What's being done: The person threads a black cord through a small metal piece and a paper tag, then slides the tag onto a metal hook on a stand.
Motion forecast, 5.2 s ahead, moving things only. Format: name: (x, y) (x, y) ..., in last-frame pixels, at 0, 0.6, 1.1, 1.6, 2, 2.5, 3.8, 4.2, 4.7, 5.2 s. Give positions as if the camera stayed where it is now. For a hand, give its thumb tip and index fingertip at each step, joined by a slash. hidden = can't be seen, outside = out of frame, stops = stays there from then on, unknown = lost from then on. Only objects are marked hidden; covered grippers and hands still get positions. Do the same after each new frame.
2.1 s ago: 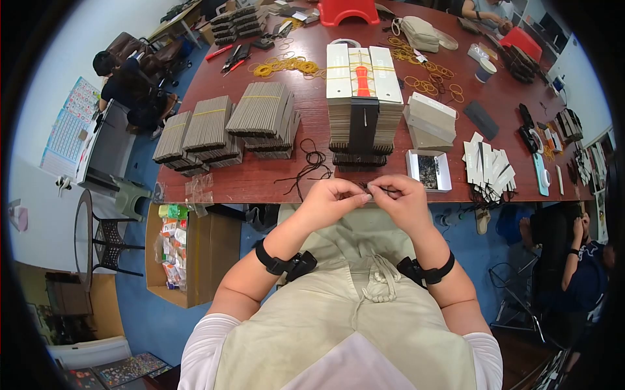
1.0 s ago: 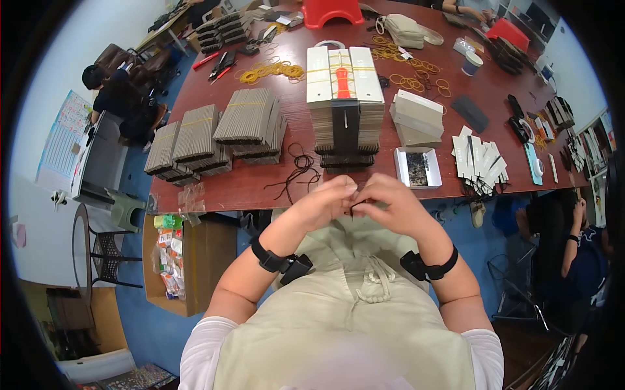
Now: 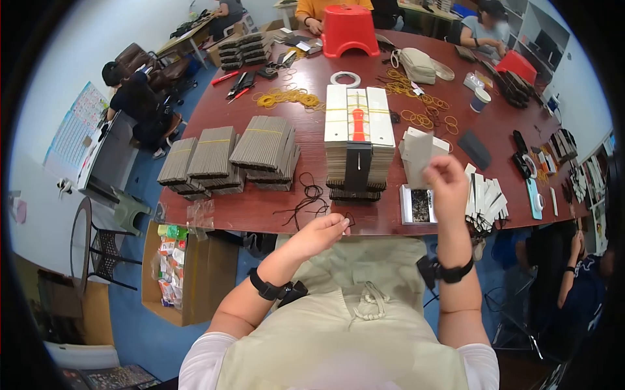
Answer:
black cord: (350, 221) (363, 171) (351, 178) (355, 178) (353, 184) (351, 182) (346, 218) (350, 209) (363, 208) (366, 222)
paper tag: (418, 158) (366, 179) (359, 169) (365, 194) (365, 183) (336, 209) (334, 228) (343, 220) (347, 217) (345, 224)
left hand: (347, 221)/(347, 236) (344, 177)/(349, 191) (331, 196)/(334, 198) (335, 201)/(336, 199) (325, 207)/(331, 211) (330, 211)/(335, 217) (336, 209)/(340, 202) (353, 235)/(353, 208) (352, 229)/(352, 206) (349, 234)/(351, 211)
right hand: (424, 170)/(427, 164) (370, 189)/(380, 180) (355, 175)/(373, 168) (363, 193)/(368, 183) (371, 193)/(371, 179) (354, 178)/(351, 178) (346, 213)/(342, 197) (354, 205)/(347, 197) (395, 185)/(391, 181) (396, 194)/(391, 192)

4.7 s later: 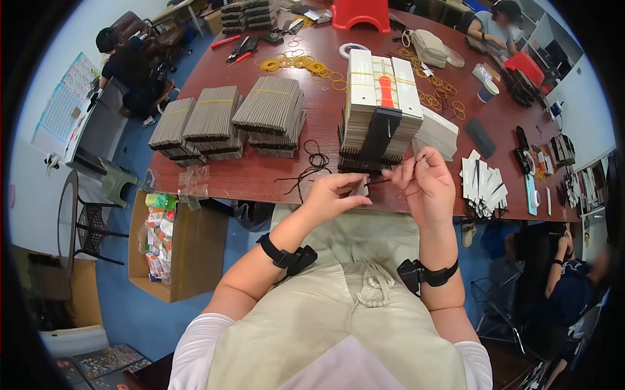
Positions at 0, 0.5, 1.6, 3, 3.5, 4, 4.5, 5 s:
black cord: (381, 180) (385, 195) (503, 213) hidden hidden hidden hidden hidden
paper tag: (359, 189) (359, 196) (497, 197) hidden hidden hidden hidden hidden
left hand: (364, 202)/(366, 178) (361, 207)/(366, 182) (327, 196)/(321, 189) (306, 171)/(309, 172) unknown
right hand: (420, 158)/(417, 154) (421, 167)/(417, 165) (498, 208)/(506, 207) (365, 202)/(367, 199) unknown

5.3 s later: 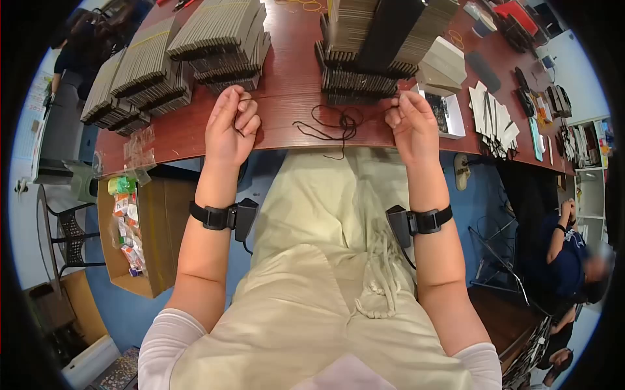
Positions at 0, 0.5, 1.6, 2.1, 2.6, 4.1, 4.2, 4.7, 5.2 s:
black cord: (327, 112) (317, 125) (309, 105) (360, 142) (393, 148) (389, 121) (392, 121) (396, 122) (388, 120)
left hand: (232, 93)/(241, 88) (221, 95)/(230, 92) (237, 112)/(243, 104) (280, 93)/(293, 104) (377, 160)/(382, 164) (381, 125)/(380, 124) (383, 125)/(382, 124) (387, 124)/(386, 122) (381, 122)/(379, 120)
right hand: (405, 100)/(403, 93) (399, 118)/(400, 112) (435, 116)/(437, 118) (423, 135)/(418, 123) (405, 142)/(400, 133) (446, 113)/(448, 111) (447, 109)/(448, 108) (442, 111)/(438, 114) (405, 118)/(401, 123)

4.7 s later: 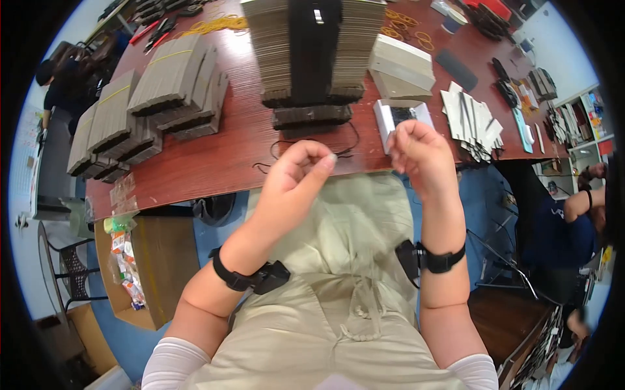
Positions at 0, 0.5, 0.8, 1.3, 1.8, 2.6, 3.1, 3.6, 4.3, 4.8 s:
black cord: (343, 155) (334, 154) (334, 156) (335, 157) (333, 156) (338, 164) (322, 185) (342, 156) (347, 153) (351, 158)
small metal pin: hidden (344, 155) (343, 156) (343, 159) (331, 159) hidden hidden hidden (337, 164) (331, 168)
left hand: (331, 160)/(332, 156) (323, 161)/(324, 157) (322, 161)/(325, 157) (322, 160)/(326, 160) (320, 161)/(324, 160) (336, 171)/(338, 168) (318, 169)/(322, 165) (327, 166)/(327, 163) (321, 175)/(323, 160) (324, 181)/(323, 175)
right hand: (400, 130)/(397, 134) (354, 149)/(350, 155) (351, 150)/(348, 156) (353, 154)/(350, 160) (339, 157)/(336, 161) (346, 168)/(342, 161) (329, 181)/(329, 173) (335, 166)/(336, 163) (348, 165)/(357, 163) (338, 171)/(350, 172)

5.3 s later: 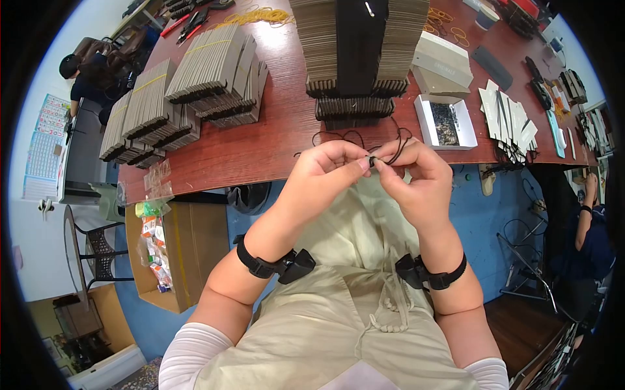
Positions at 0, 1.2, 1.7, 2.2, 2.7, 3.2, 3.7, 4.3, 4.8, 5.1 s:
black cord: (395, 152) (389, 171) (368, 166) (350, 198) (361, 145) (379, 20) (340, 46) (354, 50) (338, 55) (357, 51)
paper tag: hidden hidden (444, 46) (437, 50) (457, 39) (373, 42) (353, 28) (364, 49) (309, 55) (320, 92)
left hand: (363, 165)/(368, 158) (361, 167)/(362, 170) (346, 154)/(343, 160) (378, 162)/(375, 186) (360, 152)/(363, 172) (349, 47)/(370, 65) (329, 78)/(329, 93) (319, 97)/(332, 102) (311, 104)/(325, 112) (320, 118)/(332, 127)
right hand: (381, 168)/(391, 167) (381, 172)/(378, 170) (395, 171)/(395, 167) (443, 70)/(449, 56) (459, 51)/(457, 42) (386, 60)/(393, 53) (348, 55)/(391, 31) (366, 78)/(365, 52) (366, 81)/(364, 53) (363, 46)/(361, 51)

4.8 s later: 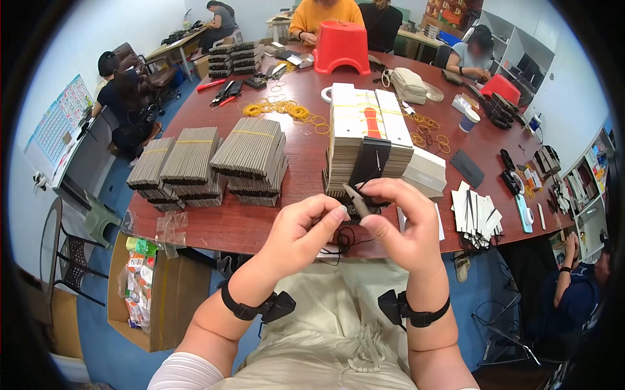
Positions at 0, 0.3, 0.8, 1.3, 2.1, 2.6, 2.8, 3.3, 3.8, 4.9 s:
black cord: (359, 187) (369, 184) (389, 193) (386, 228) (374, 225) (371, 240) (379, 250) hidden hidden hidden
paper tag: (356, 200) (353, 213) (357, 223) (364, 237) (360, 242) (357, 241) (364, 249) (399, 251) hidden hidden
left hand: (339, 213)/(344, 217) (342, 220)/(346, 226) (330, 224)/(331, 218) (331, 229)/(338, 222) (358, 253)/(364, 228) (356, 257)/(364, 228) (359, 259)/(371, 235) (364, 253)/(372, 232) (351, 252)/(351, 242) (349, 253)/(345, 250)
right hand: (371, 205)/(374, 191) (372, 182)/(370, 185) (414, 191)/(399, 181) (398, 222)/(391, 196) (379, 222)/(377, 218) (385, 233)/(386, 239) (390, 249)/(393, 261) (420, 251)/(422, 259) (421, 237)/(422, 235) (406, 234)/(398, 226)

